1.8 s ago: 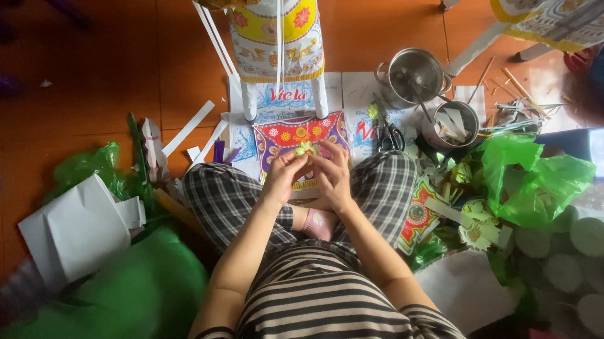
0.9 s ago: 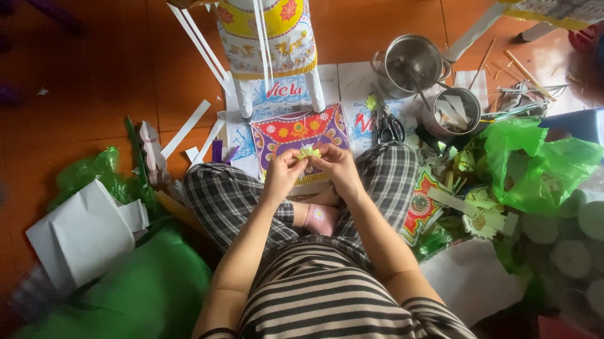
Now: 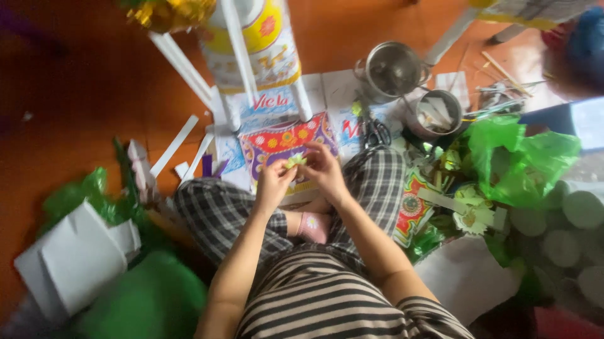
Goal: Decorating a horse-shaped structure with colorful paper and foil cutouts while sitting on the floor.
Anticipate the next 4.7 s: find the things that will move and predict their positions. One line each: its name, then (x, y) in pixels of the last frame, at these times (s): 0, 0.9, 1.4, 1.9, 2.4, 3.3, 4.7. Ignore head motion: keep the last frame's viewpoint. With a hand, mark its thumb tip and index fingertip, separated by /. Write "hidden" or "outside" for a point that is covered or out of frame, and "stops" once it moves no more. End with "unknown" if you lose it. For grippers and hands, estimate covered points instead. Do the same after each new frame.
yellow-green paper flower: (296, 162) (308, 163) (292, 167) (290, 166) (288, 145) (283, 142) (283, 137)
thin glue stick: (404, 99) (404, 99) (403, 93) (402, 87) (359, 120) (311, 165) (390, 117)
left hand: (297, 170)/(296, 164) (299, 168)/(302, 155) (285, 169)/(287, 163) (282, 166)/(284, 161) (282, 147)/(279, 134) (277, 148)/(278, 138) (283, 148)/(284, 148)
right hand: (295, 168)/(304, 141) (316, 171)/(318, 145) (391, 104)/(394, 102) (406, 104)/(405, 95) (385, 165)/(374, 146) (347, 187)/(338, 176) (284, 152)/(287, 149)

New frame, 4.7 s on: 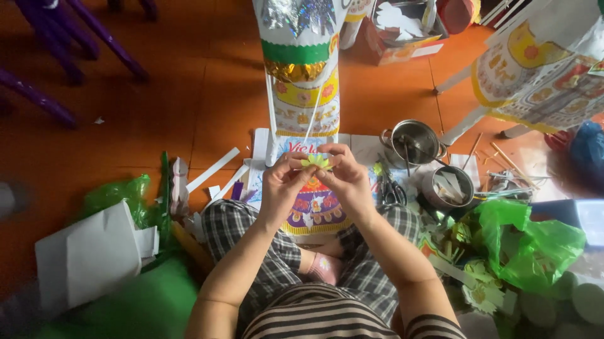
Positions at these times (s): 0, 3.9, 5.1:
decorated white paper horse: (304, 71) (313, 69) (318, 71)
left hand: (316, 169)/(316, 171) (278, 1)/outside (293, 89)/(294, 51)
right hand: (315, 174)/(318, 172) outside (337, 96)/(333, 53)

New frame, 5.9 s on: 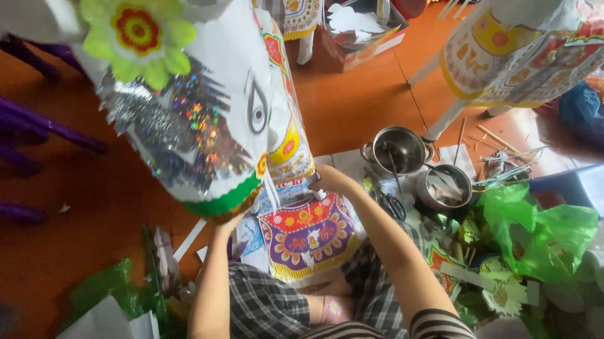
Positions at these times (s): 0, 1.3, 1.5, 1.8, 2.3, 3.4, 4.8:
decorated white paper horse: (231, 118) (478, 176) (589, 201) outside outside outside (558, 94)
left hand: (236, 198)/(231, 191) (341, 205)/(328, 189) (395, 203)/(389, 163) (420, 247)/(431, 232) (416, 247)/(418, 247) (415, 243)/(417, 241) (401, 239)/(402, 239)
right hand: (308, 188)/(306, 176) (416, 210)/(417, 198) (499, 220)/(499, 203) outside (576, 140)/(576, 135) (511, 142)/(512, 139) (432, 149)/(431, 147)

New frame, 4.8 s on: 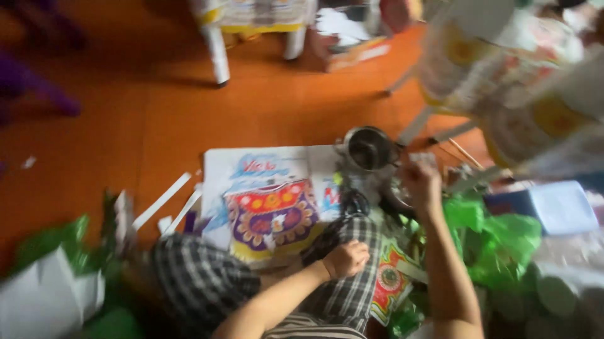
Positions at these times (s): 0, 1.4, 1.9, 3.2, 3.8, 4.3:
curved purple and red paper cutout: (274, 218) (280, 210) (274, 202) (298, 199) (307, 201) (316, 199)
left hand: (363, 258)/(364, 258) (258, 229)/(256, 224) (279, 232)/(279, 226) (262, 210)/(254, 215) (278, 215)/(272, 206) (282, 214)/(288, 204)
right hand: (405, 173)/(404, 171) (311, 212)/(324, 207) (312, 205)/(321, 199) (295, 218)/(295, 219) (294, 228)/(298, 228) (291, 223)/(301, 219)

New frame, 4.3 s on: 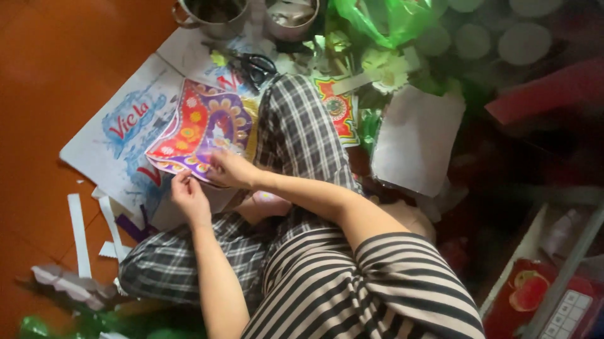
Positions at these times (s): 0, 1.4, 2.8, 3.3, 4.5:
curved purple and red paper cutout: (208, 132) (205, 148) (187, 160) stops
rectangular purple patterned paper stack: (417, 139) (439, 137) (304, 208) (303, 204) (292, 218)
clear plastic wrapper: (417, 139) (439, 137) (327, 157) (372, 136) (397, 148)
pink foil paper sheet: hidden hidden (263, 176) (258, 175) (284, 179)
curved purple and red paper stack: hidden hidden (309, 171) (303, 165) (291, 191)
left hand: (193, 180)/(186, 170) (177, 190)/(154, 185) (235, 180)/(239, 176) (236, 189)/(235, 173) (248, 186)/(240, 173)
right hand: (209, 179)/(215, 166) (411, 163)/(411, 154) (350, 139)/(351, 134) (405, 108)/(408, 111) (308, 160)/(304, 150)

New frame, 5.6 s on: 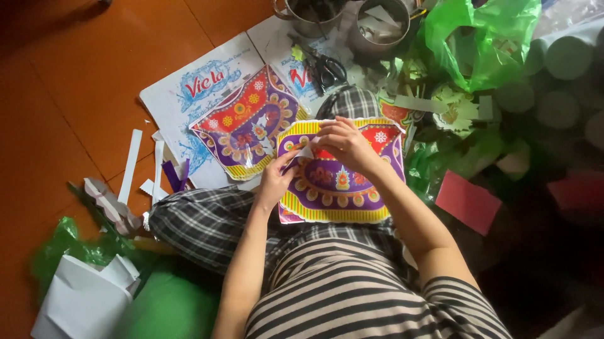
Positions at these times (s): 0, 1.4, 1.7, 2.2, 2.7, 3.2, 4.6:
rectangular purple patterned paper stack: (330, 215) (333, 167) (332, 171) (320, 185) (315, 178) (320, 191) (243, 125)
curved purple and red paper stack: (342, 174) (451, 183) (460, 205) stops
left hand: (301, 169)/(304, 151) (283, 158)/(275, 142) (287, 158)/(286, 158) (275, 165)/(280, 167) (275, 161)/(276, 163) (285, 171)/(289, 170) (225, 162)/(210, 157)
right hand: (316, 148)/(316, 146) (521, 141)/(526, 135) (475, 150)/(488, 134) (302, 136)/(304, 131) (301, 142)/(307, 140) (286, 151)/(269, 139) (289, 120)/(285, 105)

